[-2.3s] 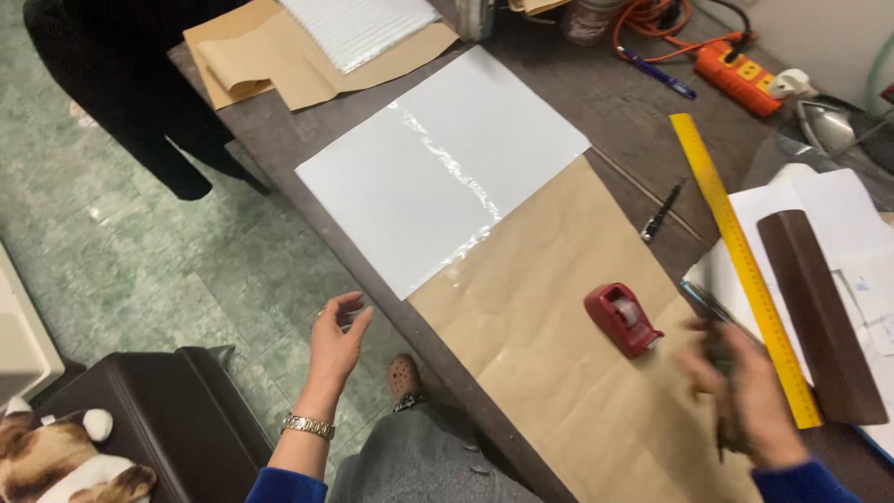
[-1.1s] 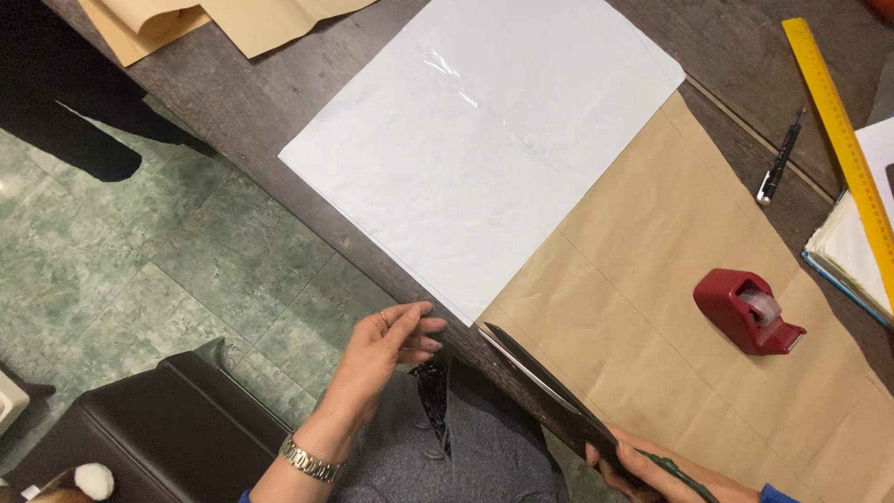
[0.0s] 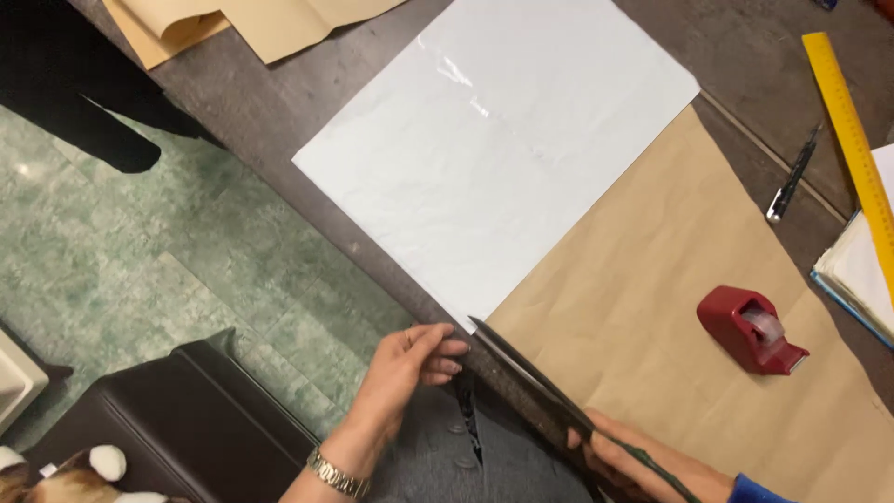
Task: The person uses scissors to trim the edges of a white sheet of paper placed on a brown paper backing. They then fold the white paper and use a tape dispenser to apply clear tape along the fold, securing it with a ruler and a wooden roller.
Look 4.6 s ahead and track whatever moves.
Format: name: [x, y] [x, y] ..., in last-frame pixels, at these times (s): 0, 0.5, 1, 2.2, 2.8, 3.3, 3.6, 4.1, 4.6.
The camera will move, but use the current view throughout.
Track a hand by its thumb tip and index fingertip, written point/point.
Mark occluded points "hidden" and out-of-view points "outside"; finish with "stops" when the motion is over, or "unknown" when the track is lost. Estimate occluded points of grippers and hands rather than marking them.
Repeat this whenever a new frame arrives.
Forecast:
large green-handled scissors: [580, 419] [572, 403] [556, 391] [549, 385] [547, 385] [545, 384] [548, 386] [543, 381] [541, 378]
left hand: [442, 324]/[456, 327] [461, 318]/[469, 335] [465, 320]/[469, 331] [459, 317]/[440, 280] stops
right hand: [600, 441]/[563, 412] [595, 436]/[562, 430] [576, 423]/[548, 400] [567, 419]/[544, 382] [558, 414]/[553, 428] [557, 410]/[549, 426] [557, 412]/[558, 430] [539, 403]/[511, 374] [537, 399]/[506, 381]

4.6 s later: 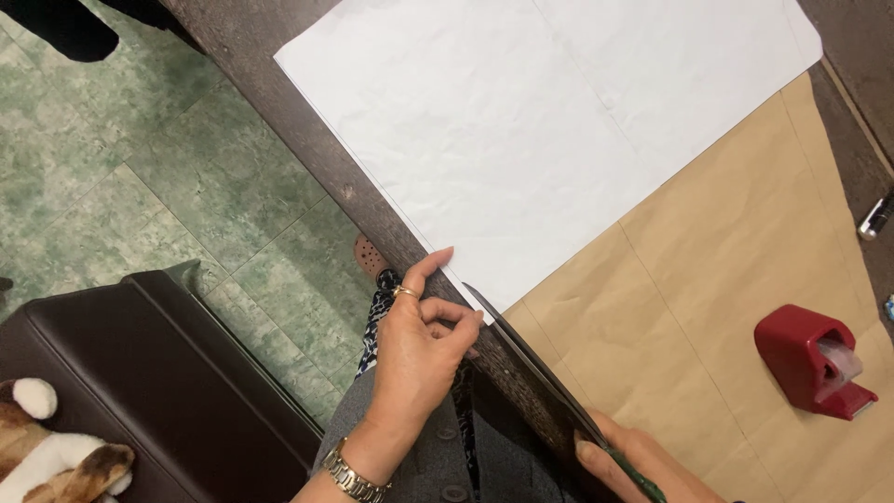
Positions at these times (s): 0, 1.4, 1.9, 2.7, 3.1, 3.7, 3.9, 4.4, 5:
large green-handled scissors: [574, 407] [581, 419] [573, 412] [566, 398] [564, 397] [562, 398] [563, 400] [566, 400] [545, 371]
left hand: [478, 316]/[452, 254] [470, 321]/[437, 259] [471, 318]/[434, 256] [463, 311]/[426, 248] [464, 311]/[427, 248] [463, 310]/[428, 249] [464, 310]/[428, 249] [465, 310]/[427, 249] [464, 308]/[433, 286]
right hand: [570, 438]/[524, 400] [583, 448]/[579, 458] [583, 443]/[582, 467] [574, 425]/[562, 453] [570, 424]/[571, 454] [564, 426]/[577, 450] [563, 427]/[560, 449] [567, 427]/[546, 434] [552, 400]/[551, 421]

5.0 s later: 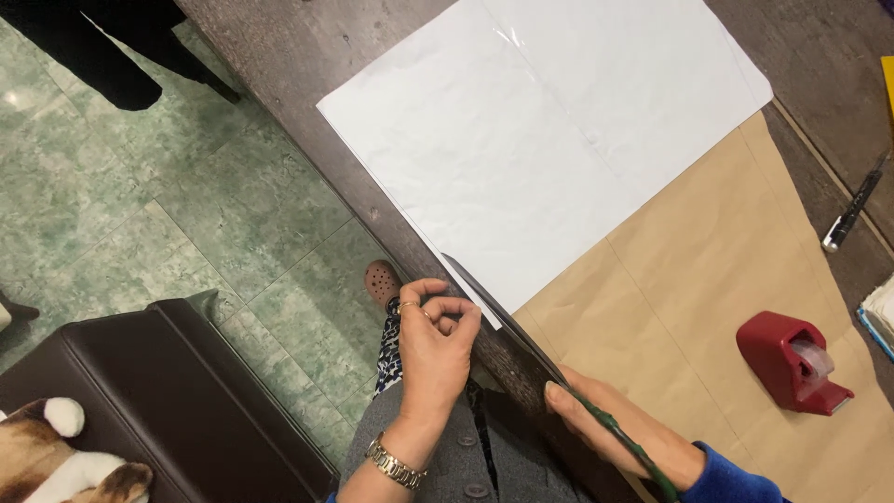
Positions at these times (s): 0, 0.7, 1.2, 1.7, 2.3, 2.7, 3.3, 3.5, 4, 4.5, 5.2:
large green-handled scissors: [545, 365] [542, 357] [529, 341] [528, 338] [513, 321] [511, 322] [493, 295] [492, 296] [481, 283] [536, 341] [524, 334]
thin white paper strip: [465, 289] [462, 284] [458, 276] [457, 277] [451, 269] [450, 270] [433, 247] [432, 247] [424, 239] [418, 231] [413, 221]
left hand: [472, 309]/[445, 291] [474, 308]/[450, 295] [475, 309]/[450, 295] [476, 308]/[452, 296] [476, 309]/[453, 298] [477, 309]/[453, 298] [477, 309]/[454, 300] [476, 308]/[454, 300] [475, 309]/[451, 295] [391, 221]/[374, 202] [404, 220]/[405, 214]
right hand: [551, 388]/[552, 412] [545, 381]/[510, 380] [530, 363]/[509, 382] [526, 358]/[503, 363] [513, 340]/[509, 367] [509, 342]/[499, 360] [493, 316]/[517, 346] [489, 316]/[514, 347] [478, 299]/[502, 334] [549, 351]/[542, 392] [536, 350]/[539, 396]

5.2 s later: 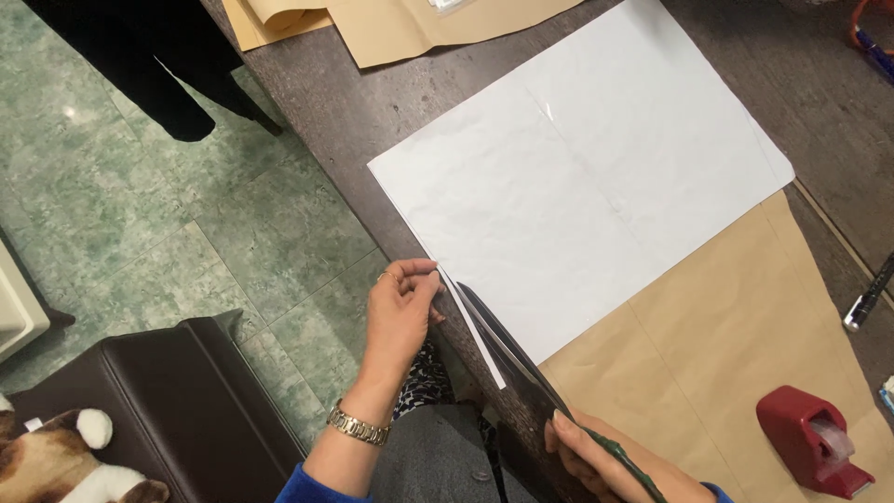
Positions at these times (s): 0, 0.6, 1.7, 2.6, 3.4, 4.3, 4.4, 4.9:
large green-handled scissors: [543, 395] [518, 364] [506, 347] [503, 343] [501, 343] [500, 343] [500, 343] [493, 329]
left hand: [435, 276]/[435, 269] [441, 270]/[443, 284] [432, 287]/[443, 295] stops
right hand: [554, 414]/[556, 459] [524, 379]/[536, 426] [515, 362]/[527, 409] [512, 363]/[530, 400] [512, 365]/[532, 397] [508, 365]/[522, 397] [507, 365]/[510, 396] [500, 349]/[519, 383]

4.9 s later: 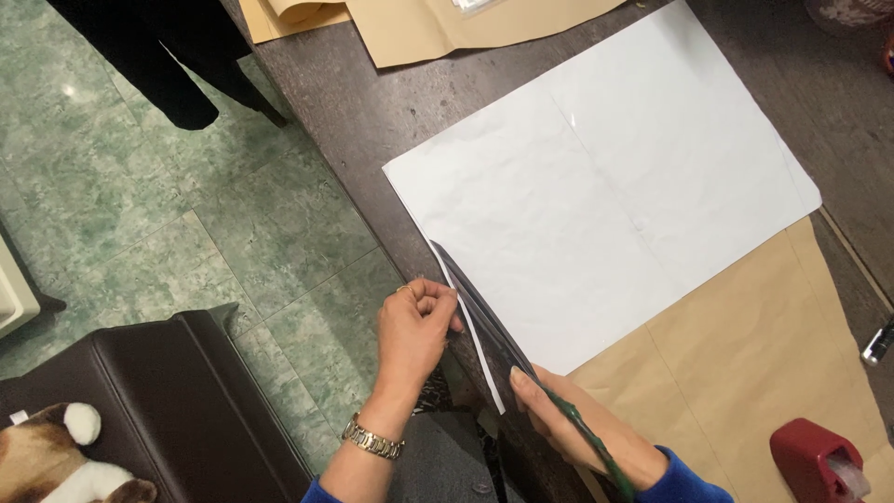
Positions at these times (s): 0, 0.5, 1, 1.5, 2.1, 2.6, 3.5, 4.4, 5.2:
large green-handled scissors: [506, 349] [504, 349] [501, 339] [499, 333] [494, 316] [484, 307] [477, 305] [475, 305] [470, 296]
left hand: [448, 299]/[458, 306] [448, 298]/[458, 307] [451, 297]/[458, 307] [452, 298]/[460, 307] [456, 294]/[462, 305] [458, 295]/[465, 307] [421, 244]/[424, 250] [422, 247]/[427, 255] [423, 249]/[429, 256]
right hand: [512, 371]/[530, 407] [508, 370]/[533, 410] [502, 359]/[526, 397] [498, 356]/[520, 388] [488, 339]/[505, 371] [482, 326]/[507, 368] [479, 324]/[496, 370] [474, 323]/[502, 361] [469, 316]/[493, 352]

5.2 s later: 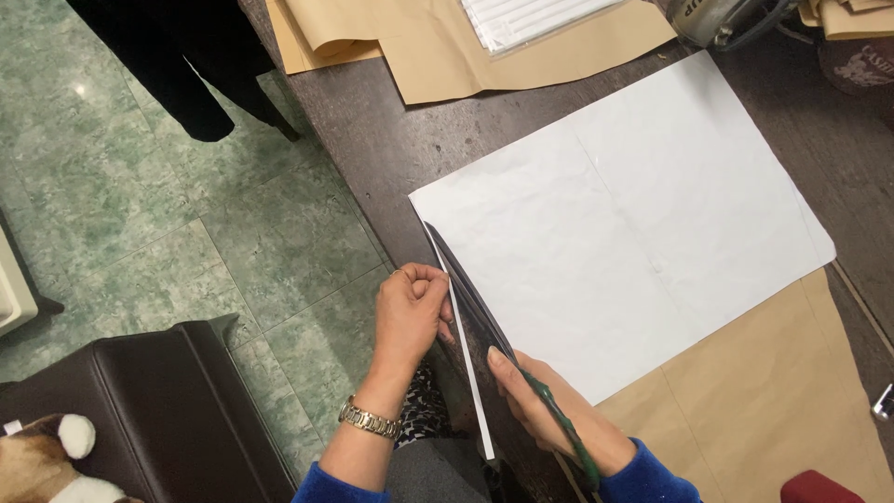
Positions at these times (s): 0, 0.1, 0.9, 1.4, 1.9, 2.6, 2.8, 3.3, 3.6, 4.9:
large green-handled scissors: [489, 331] [489, 331] [483, 318] [482, 317] [476, 311] [470, 300] [468, 299] [469, 297] [484, 335] outside
thin white paper strip: [458, 324] [458, 324] [461, 323] [463, 324] [463, 326] [462, 327] [461, 327] [463, 326] [461, 352] outside
left hand: [441, 280]/[446, 287] [440, 282]/[446, 287] [442, 280]/[447, 286] [443, 282]/[447, 288] [443, 283]/[446, 288] [442, 282]/[446, 291] [442, 280]/[445, 290] [445, 279]/[446, 289] [442, 311]/[446, 318] outside
right hand: [487, 352]/[509, 389] [488, 352]/[511, 390] [482, 341]/[505, 378] [481, 340]/[502, 377] [477, 333]/[502, 371] [470, 320]/[489, 363] [467, 320]/[481, 362] [466, 317]/[473, 356] [488, 363]/[466, 364] outside

